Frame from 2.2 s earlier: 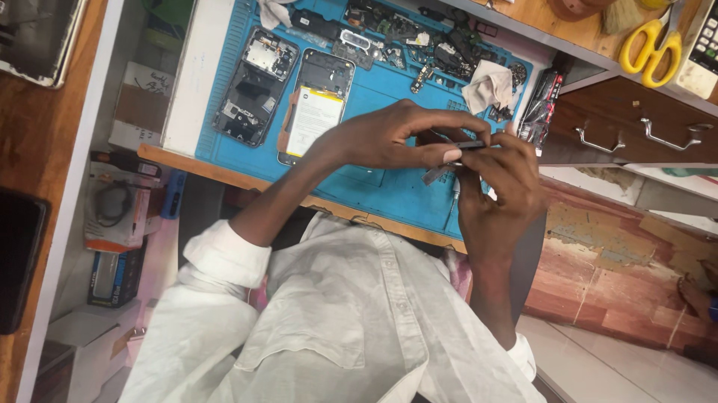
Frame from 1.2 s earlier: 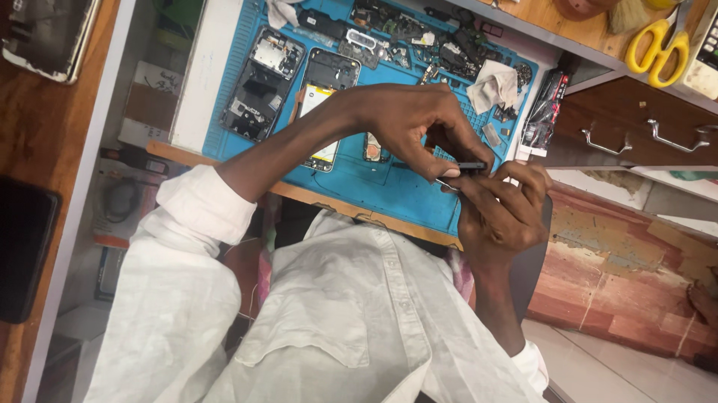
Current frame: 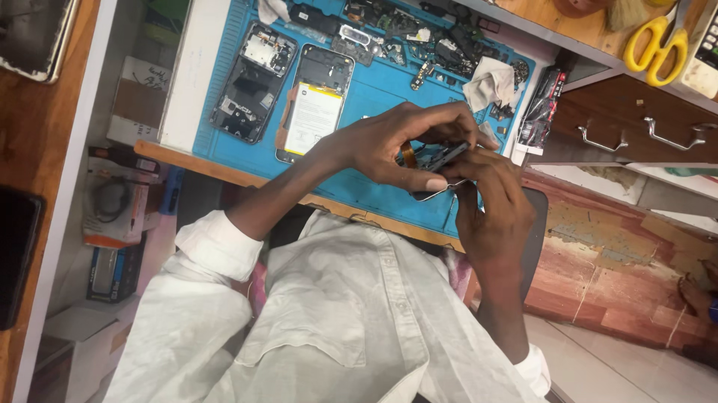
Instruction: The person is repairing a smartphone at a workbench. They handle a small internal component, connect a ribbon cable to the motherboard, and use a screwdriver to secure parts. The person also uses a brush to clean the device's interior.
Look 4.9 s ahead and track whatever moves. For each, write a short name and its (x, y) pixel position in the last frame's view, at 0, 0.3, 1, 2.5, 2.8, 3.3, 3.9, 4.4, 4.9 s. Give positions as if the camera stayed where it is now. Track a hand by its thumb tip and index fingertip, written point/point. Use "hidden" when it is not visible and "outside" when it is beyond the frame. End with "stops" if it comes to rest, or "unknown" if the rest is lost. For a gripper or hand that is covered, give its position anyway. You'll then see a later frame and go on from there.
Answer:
phone mid-frame with black and silver plate: (448, 157) (452, 129) (442, 116) (324, 106) (301, 137) (296, 140) (302, 151) (305, 163) (259, 162)
black phone display panel: (435, 187) (433, 155) (426, 181) (633, 227) hidden hidden hidden hidden hidden
left hand: (442, 189)/(470, 142) (448, 130)/(481, 117) (472, 138)/(470, 124) (256, 15)/(335, 46) (233, 50)/(305, 79) (227, 67)/(302, 99) (216, 70)/(310, 85) (232, 80)/(322, 99) (170, 88)/(266, 95)
right hand: (453, 177)/(453, 167) (448, 163)/(445, 143) (458, 183)/(439, 183) (650, 220)/(634, 225) (542, 253)/(532, 258) (587, 245)/(573, 249) (616, 197)/(631, 189) (438, 165)/(449, 139) (374, 179)/(381, 129)

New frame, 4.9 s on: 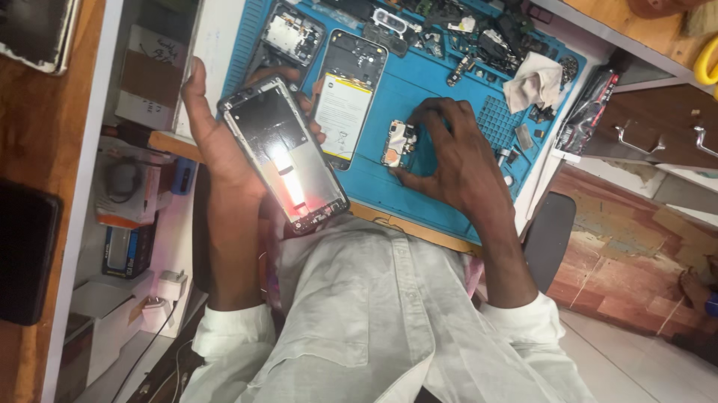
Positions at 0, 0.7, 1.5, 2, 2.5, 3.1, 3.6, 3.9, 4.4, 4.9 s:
phone mid-frame with black and silver plate: (283, 154) (273, 165) (352, 189) (306, 178) (364, 179) (402, 191) (362, 180) (319, 176) (290, 169) (294, 172)
small phone motherboard: (401, 144) (357, 100) (349, 98) stops
brush with red and black handle: (698, 25) hidden hidden (714, 128) (517, 147) (486, 134) (490, 156) (573, 136) (591, 97) (555, 134)
silver precision screwdriver: (505, 190) (505, 190) (505, 190) (505, 190) (494, 179) (441, 124) (397, 105) (340, 103) (284, 93) (294, 99)
small flat metal blade: (474, 179) (474, 179) (474, 179) (474, 179) (474, 179) (474, 175) (474, 173) (529, 145) hidden hidden
left hand: (186, 67)/(293, 79) (169, 91)/(269, 101) (279, 98)/(366, 119) (228, 94)/(320, 106) (316, 76)/(403, 119) (383, 92)/(440, 144) (309, 82)/(389, 133) (242, 90)/(336, 105) (200, 89)/(288, 95) (202, 91)/(293, 95)
right hand: (402, 175)/(415, 122) (343, 130)/(360, 69) outside (648, 140)/(674, 139) (492, 157)/(504, 176) (455, 153)/(460, 146) (461, 181)/(490, 166) (529, 149)/(541, 147) (556, 105)/(564, 97) (517, 139)/(516, 137)

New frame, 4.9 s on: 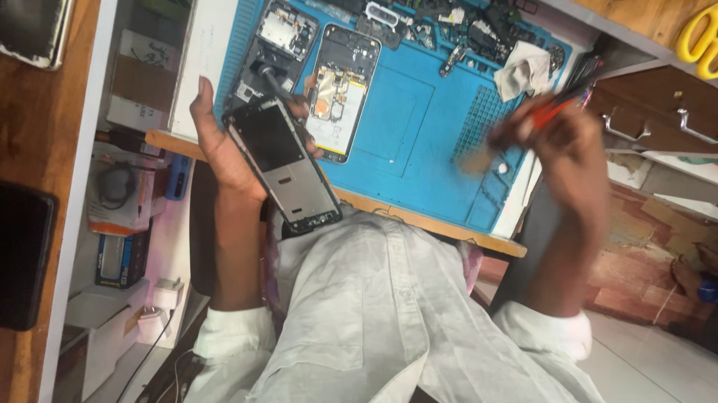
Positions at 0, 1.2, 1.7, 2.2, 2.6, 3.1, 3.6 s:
phone mid-frame with black and silver plate: (284, 166) (280, 169) (352, 186) (365, 177) (358, 168) (343, 179) (336, 187)
brush with red and black handle: (541, 116) (518, 168) (587, 126) (497, 129) (495, 154) (484, 167) (569, 105)
silver precision screwdriver: (278, 88) (281, 88) (392, 123) (409, 111) (402, 106) (390, 121) (396, 161)
left hand: (187, 87)/(279, 88) (192, 94)/(295, 122) (322, 87)/(396, 144) (364, 75)/(420, 148) (372, 72)/(413, 146) (381, 86)/(397, 155) (371, 97)/(392, 148)
right hand: (505, 124)/(503, 122) (519, 190)/(496, 168) (548, 138)/(548, 137) (488, 151)/(480, 146) (491, 159)/(482, 160) (483, 179)/(476, 179) (560, 119)/(569, 124)

